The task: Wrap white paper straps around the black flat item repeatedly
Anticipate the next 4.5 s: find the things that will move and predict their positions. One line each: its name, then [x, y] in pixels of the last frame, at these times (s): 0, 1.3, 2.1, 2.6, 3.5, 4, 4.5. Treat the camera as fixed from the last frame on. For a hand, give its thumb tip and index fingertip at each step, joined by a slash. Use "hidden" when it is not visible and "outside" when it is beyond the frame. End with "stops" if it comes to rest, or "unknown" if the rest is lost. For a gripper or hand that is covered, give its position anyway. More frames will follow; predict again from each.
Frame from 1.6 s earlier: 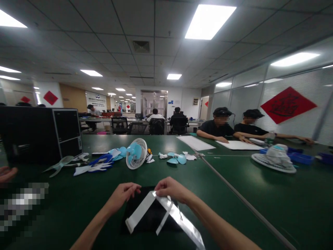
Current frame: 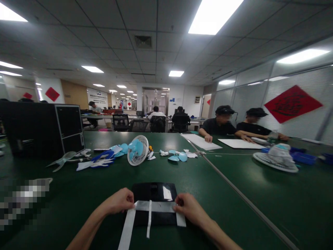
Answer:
left hand: [136, 206]/[133, 208] [145, 206]/[152, 208] [146, 206]/[150, 211] [145, 207]/[150, 211] [139, 206]/[144, 211] [131, 187]/[132, 190] [116, 184]/[117, 180]
right hand: [175, 208]/[175, 205] [151, 228]/[150, 232] [149, 231]/[144, 222] [145, 237]/[146, 214] [168, 209]/[166, 216] [168, 196]/[164, 190] [162, 182]/[162, 176]

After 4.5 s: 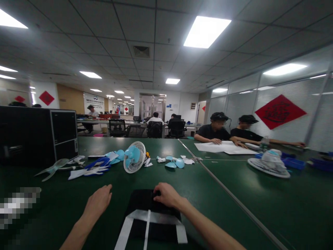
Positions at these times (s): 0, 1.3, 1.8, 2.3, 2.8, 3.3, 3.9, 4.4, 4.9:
black flat monitor base: [151, 213] hidden [229, 220] [229, 220] [229, 220] [229, 220] [225, 221] [158, 224] [156, 222]
white flat ribbon strap: [150, 217] [150, 217] [150, 217] [212, 186] [198, 174] [195, 180] [195, 180] [195, 180] [195, 175]
left hand: [110, 194]/[112, 189] [113, 199]/[115, 192] [113, 198]/[115, 191] [113, 198]/[114, 191] [113, 198]/[114, 191] [114, 199]/[115, 191] [115, 198]/[117, 191] [136, 202]/[136, 193] [141, 215]/[139, 194]

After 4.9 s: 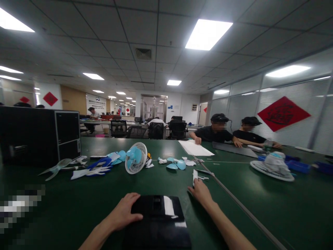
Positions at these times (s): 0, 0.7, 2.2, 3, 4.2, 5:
black flat monitor base: [157, 224] [155, 216] [154, 212] stops
white flat ribbon strap: [196, 177] [198, 177] [154, 192] [152, 217] stops
left hand: [142, 217]/[141, 196] [141, 212]/[139, 193] [136, 188]/[141, 194] [136, 219]/[132, 223] [141, 218]/[150, 222] [144, 217]/[151, 218]
right hand: [189, 186]/[192, 183] [199, 186]/[197, 187] [179, 199]/[178, 200] [178, 217]/[175, 216] [166, 220]/[156, 221] [158, 223]/[148, 217]

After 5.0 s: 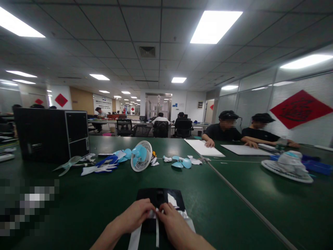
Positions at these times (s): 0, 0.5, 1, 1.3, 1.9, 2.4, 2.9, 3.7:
black flat monitor base: [160, 208] [160, 208] [160, 208] [160, 208] [160, 208] [160, 208] [160, 208] [178, 213]
left hand: [150, 214]/[157, 216] [151, 214]/[158, 214] [151, 213]/[158, 214] [152, 214]/[159, 216] [146, 215]/[152, 217] [140, 216]/[146, 215] [138, 198]/[138, 200] [123, 193]/[123, 190]
right hand: [164, 221]/[154, 214] [168, 240]/[155, 228] outside/[154, 234] [165, 238]/[155, 224] [179, 226]/[172, 217] [182, 227]/[175, 219] [180, 209]/[175, 203] [183, 194]/[183, 193]

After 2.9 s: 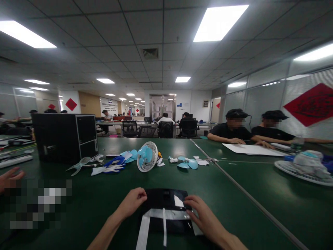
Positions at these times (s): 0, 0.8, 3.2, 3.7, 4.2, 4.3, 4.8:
black flat monitor base: [167, 211] [185, 214] [248, 221] [248, 221] [248, 221] [248, 221] [244, 218]
white flat ribbon strap: [164, 214] [164, 214] hidden [222, 166] [206, 177] [207, 181] [207, 181]
left hand: [145, 198]/[145, 200] [130, 192]/[131, 190] [131, 195]/[132, 191] stops
right hand: [188, 210]/[182, 204] [190, 195]/[190, 194] unknown

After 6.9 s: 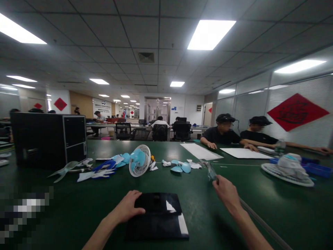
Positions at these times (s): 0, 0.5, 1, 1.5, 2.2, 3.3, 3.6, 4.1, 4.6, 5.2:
white flat ribbon strap: [210, 171] [167, 177] [158, 194] [156, 218] stops
left hand: [144, 211]/[142, 193] [133, 178]/[137, 181] [142, 188]/[144, 194] [138, 220]/[137, 220] [136, 221]/[138, 221] [146, 221]/[156, 224] [147, 221]/[155, 225] [147, 221]/[154, 224] [147, 221]/[153, 221] [144, 221]/[152, 218]
right hand: [215, 180]/[213, 183] [190, 190]/[189, 192] [182, 202]/[180, 204] [181, 217]/[182, 218] [180, 219]/[179, 216] [157, 235]/[151, 227] [157, 239]/[151, 230] [157, 247]/[152, 238] [156, 237]/[150, 223] outside/[153, 238]

